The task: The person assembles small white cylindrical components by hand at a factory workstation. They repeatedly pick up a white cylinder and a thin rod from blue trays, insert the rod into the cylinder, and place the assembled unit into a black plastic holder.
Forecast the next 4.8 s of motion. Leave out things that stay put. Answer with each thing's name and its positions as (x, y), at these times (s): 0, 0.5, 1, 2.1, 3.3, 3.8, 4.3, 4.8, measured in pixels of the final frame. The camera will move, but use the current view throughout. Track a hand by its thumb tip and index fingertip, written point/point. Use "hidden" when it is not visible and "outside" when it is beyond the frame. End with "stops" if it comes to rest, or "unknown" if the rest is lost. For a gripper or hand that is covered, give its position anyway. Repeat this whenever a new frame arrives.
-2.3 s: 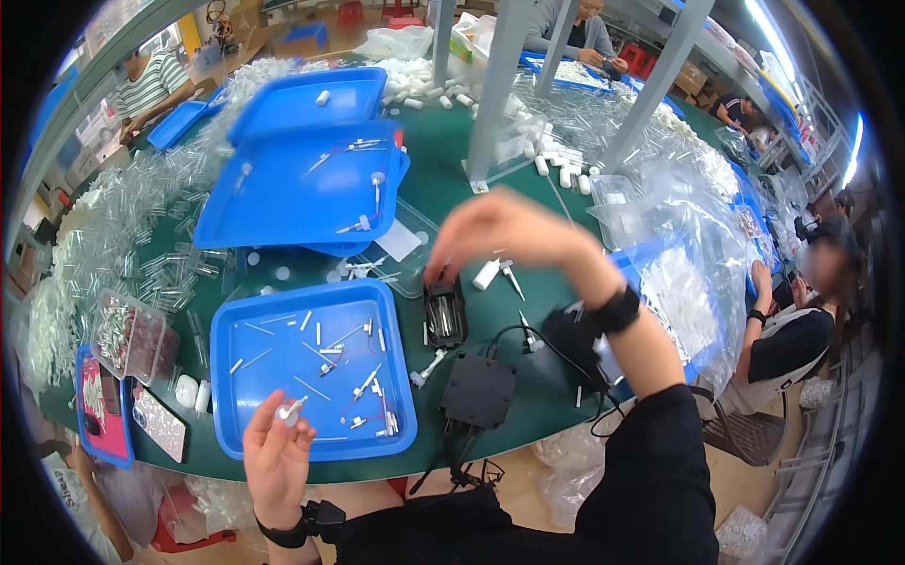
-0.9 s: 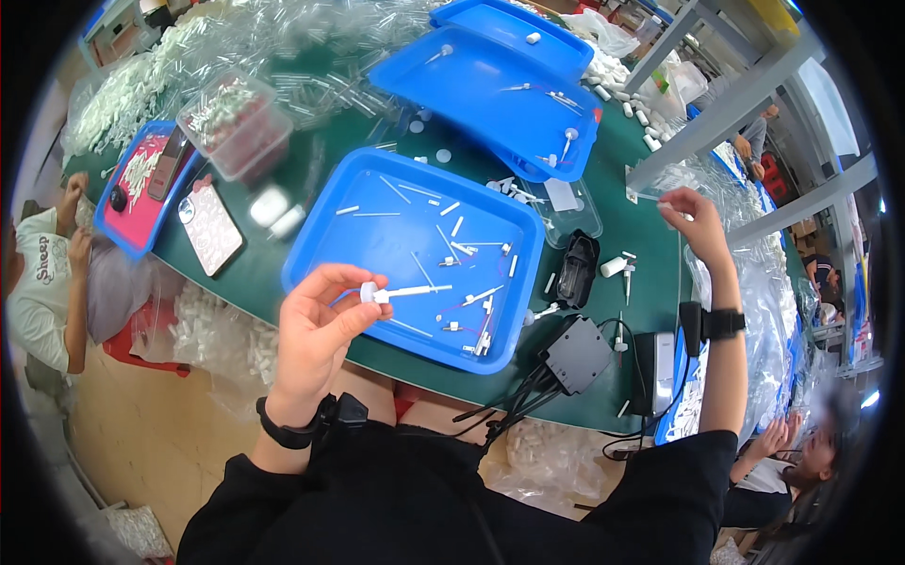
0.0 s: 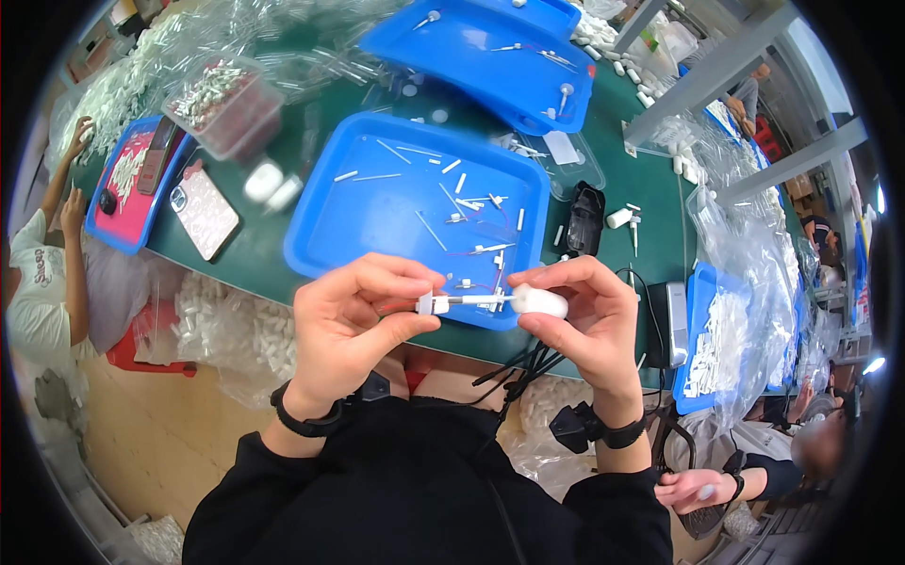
white rod with round cap and wires: (455, 301) (432, 299) (433, 321) (476, 338) hidden hidden hidden hidden
white plastic cylinder: (540, 301) (535, 324) (515, 352) (513, 354) (405, 303) (440, 325) (439, 343) (442, 367)
clear plastic tube: hidden hidden hidden hidden hidden (494, 338) (489, 354) (494, 372)
left hand: (425, 318)/(422, 290) (410, 309)/(404, 276) (421, 316)/(424, 294) (463, 350)/(473, 318) (392, 316)/(386, 286) (419, 331)/(412, 309) (422, 352)/(413, 329) (416, 376)/(418, 357)
right hand: (523, 323)/(531, 284) (521, 346)/(521, 314) (494, 357)/(507, 338) (513, 372)/(521, 340) (494, 263)/(491, 225) (484, 355)/(477, 316) (474, 367)/(467, 326) (477, 389)/(471, 345)

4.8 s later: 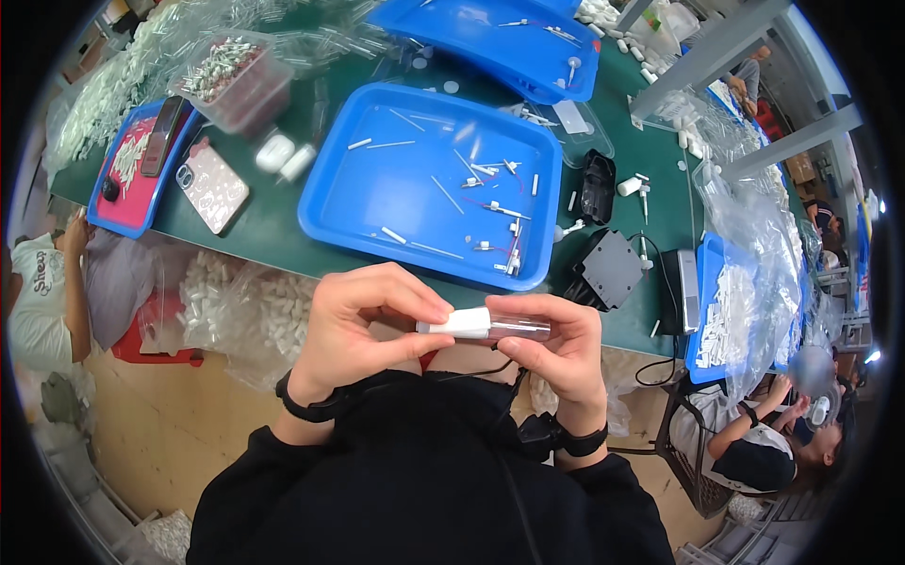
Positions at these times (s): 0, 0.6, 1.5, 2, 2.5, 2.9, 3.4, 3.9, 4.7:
white plastic cylinder: (467, 323) (464, 323) (493, 335) (493, 331) (499, 332) (492, 341) (483, 342) (496, 308) (525, 312)
left hand: (439, 335)/(442, 313) (437, 333)/(450, 312) (450, 330)/(464, 312) (450, 330)/(458, 313) (467, 346)/(465, 305) (464, 350)/(471, 328) (461, 362)/(461, 321) (469, 327)/(479, 287) (438, 317)/(443, 286)
right hand: (502, 346)/(494, 301) (495, 344)/(493, 297) (486, 346)/(487, 313) (485, 337)/(496, 311) (483, 350)/(504, 319) (482, 356)/(502, 331) (482, 359)/(492, 348) (479, 316)/(485, 281) (540, 280)/(506, 294)

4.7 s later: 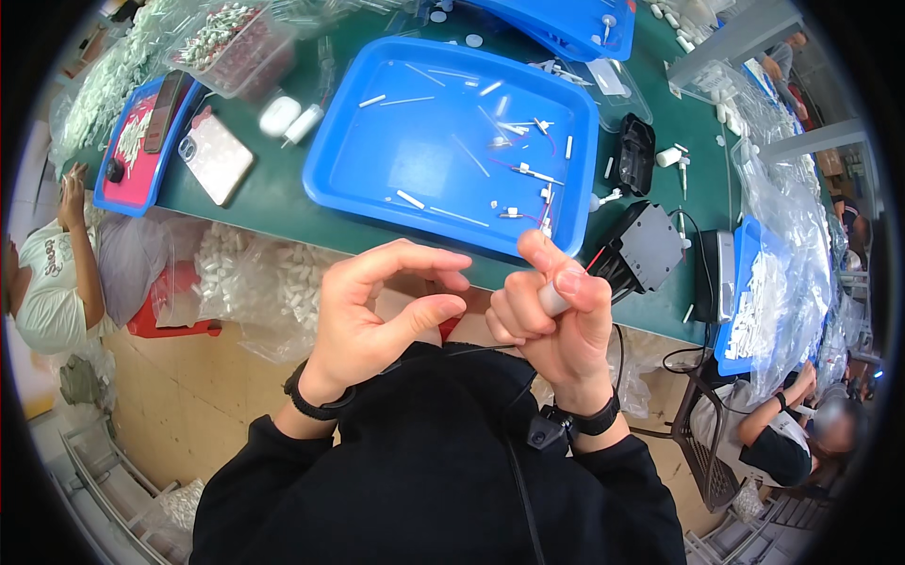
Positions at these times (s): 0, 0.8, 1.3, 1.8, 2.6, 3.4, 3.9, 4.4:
white plastic cylinder: (556, 297) (450, 299) hidden hidden hidden hidden hidden hidden
blue plastic tray: (560, 17) (560, 17) (560, 17) (560, 17) (560, 17) (560, 17) outside outside
thin white wired rod: hidden hidden hidden hidden (535, 119) (441, 51) stops
left hand: (455, 297)/(462, 262) (456, 323)/(448, 277) (275, 277)/(279, 273) (299, 271)/(303, 280) (332, 221)/(332, 192) (328, 222)/(344, 211) (320, 214)/(339, 210) (317, 206)/(336, 208)
right hand: (576, 260)/(535, 274) (487, 244)/(420, 268) (464, 306)/(450, 281) (598, 245)/(603, 218) (542, 126)/(540, 116) (471, 49)/(469, 41) (586, 55)/(603, 28) (527, 38)/(520, 24)

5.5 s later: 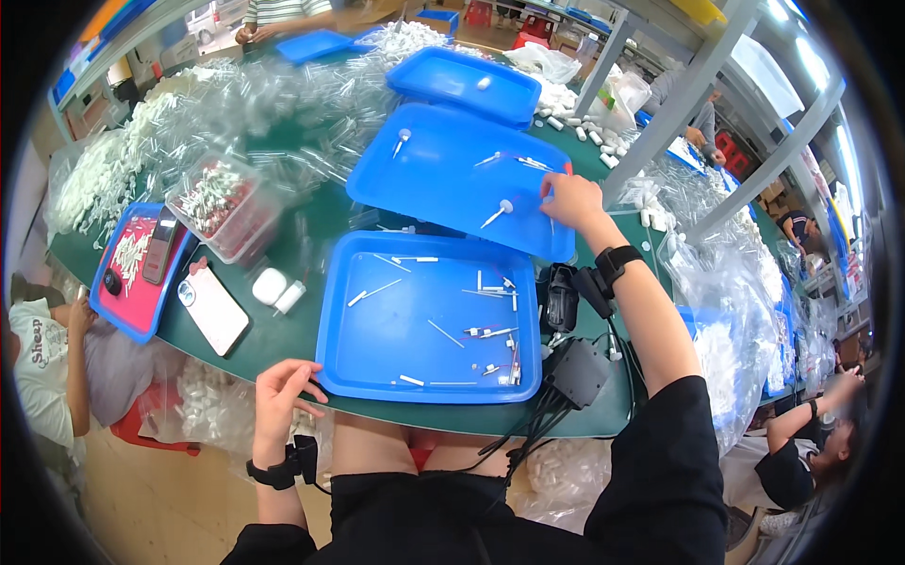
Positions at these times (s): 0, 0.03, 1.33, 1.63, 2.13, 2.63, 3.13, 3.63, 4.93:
blue plastic tray: (460, 177) (461, 176) (485, 160) (484, 153) (499, 155) (505, 161) stops
white rod with round cap and wires: hidden hidden (289, 360) (300, 359) (302, 369) (306, 368) (271, 327) (270, 331) (441, 419)
white plastic cylinder: hidden hidden hidden hidden hidden hidden hidden (635, 227) (502, 421)
left hand: (303, 366)/(316, 368) (304, 365)/(316, 364) (265, 367)/(268, 348) (277, 370)/(279, 354) (283, 383)/(281, 366) (281, 383)/(280, 365) (267, 346)/(241, 334) (264, 352)/(251, 337) (416, 425)/(412, 414)
right hand: (551, 208)/(547, 194) (551, 207)/(548, 192) (458, 209)/(442, 196) (443, 199)/(427, 193) (442, 203)/(442, 196) (409, 205)/(410, 193) (641, 229)/(636, 222) (643, 235)/(639, 233) (515, 429)/(504, 405)

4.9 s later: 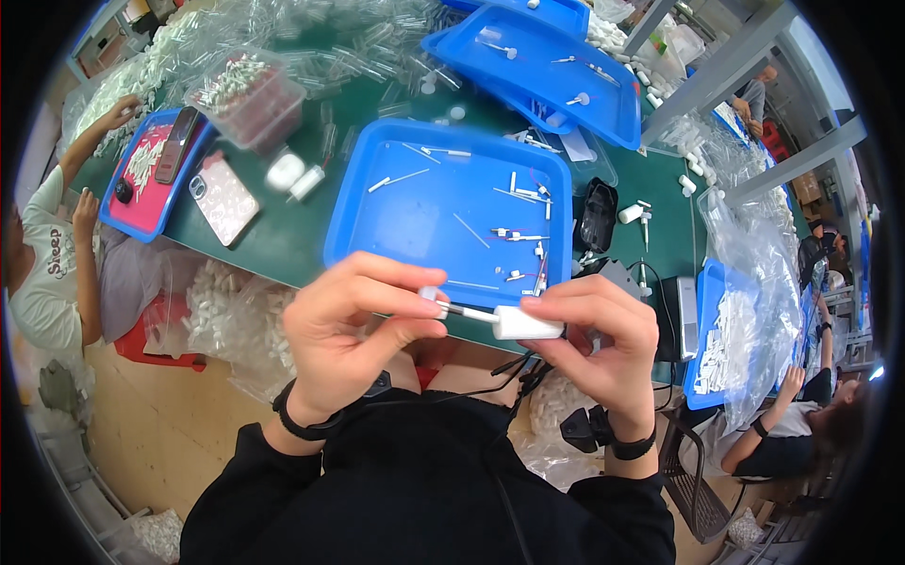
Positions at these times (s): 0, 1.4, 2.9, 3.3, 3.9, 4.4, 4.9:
white rod with round cap and wires: (458, 308) (435, 327) hidden hidden hidden hidden hidden
white plastic cylinder: (527, 323) (475, 330) (502, 345) (500, 358) (501, 364) (492, 359) (489, 375)
left hand: (427, 314)/(425, 296) (454, 346)/(456, 312) (460, 352)/(464, 327) (460, 355)/(471, 337) (459, 379)/(454, 351) (452, 366)/(455, 342) (448, 387)/(449, 358)
right hand: (540, 337)/(533, 301) (538, 342)/(572, 265) (481, 360)/(501, 319) (481, 372)/(501, 330) (486, 377)/(506, 337) (482, 381)/(483, 360) (476, 386)/(482, 369)

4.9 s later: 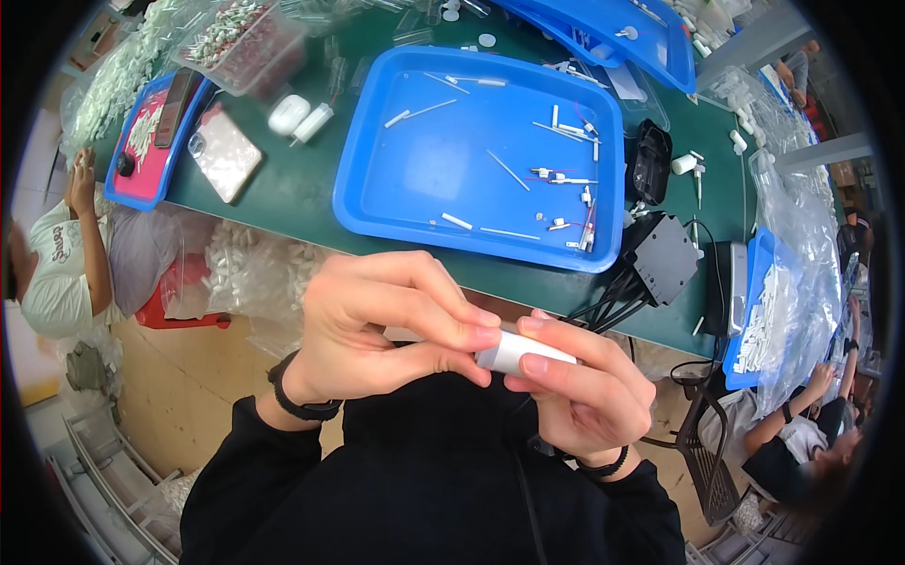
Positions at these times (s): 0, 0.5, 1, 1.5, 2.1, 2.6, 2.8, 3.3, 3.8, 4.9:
white plastic cylinder: (529, 356) (527, 337) (522, 351) (567, 289) (569, 285) (581, 273) (592, 272) (485, 157) (485, 157) hidden
white rod with round cap and wires: (628, 32) (628, 32) (628, 32) (628, 32) (628, 32) (628, 32) (628, 32) (628, 32) (628, 32) (580, 102)
white plastic cylinder: hidden hidden hidden hidden hidden hidden hidden hidden (729, 145) (681, 105)
left hand: (478, 367)/(480, 335) (482, 360)/(485, 305) (485, 359)/(492, 320) (480, 303)/(478, 218) (450, 285)/(462, 244) (432, 264)/(445, 238) (426, 256)/(441, 234) (412, 234)/(424, 215) (399, 249)/(399, 260) (489, 178)/(495, 116)
right hand: (511, 365)/(521, 350) (520, 359)/(515, 350) (516, 371)/(511, 364) (600, 252)/(550, 312) (584, 234)/(569, 313) (619, 223)/(578, 302) (594, 239)/(589, 293) (561, 192)/(547, 173) (728, 150)/(726, 132) (588, 124)/(658, 120)

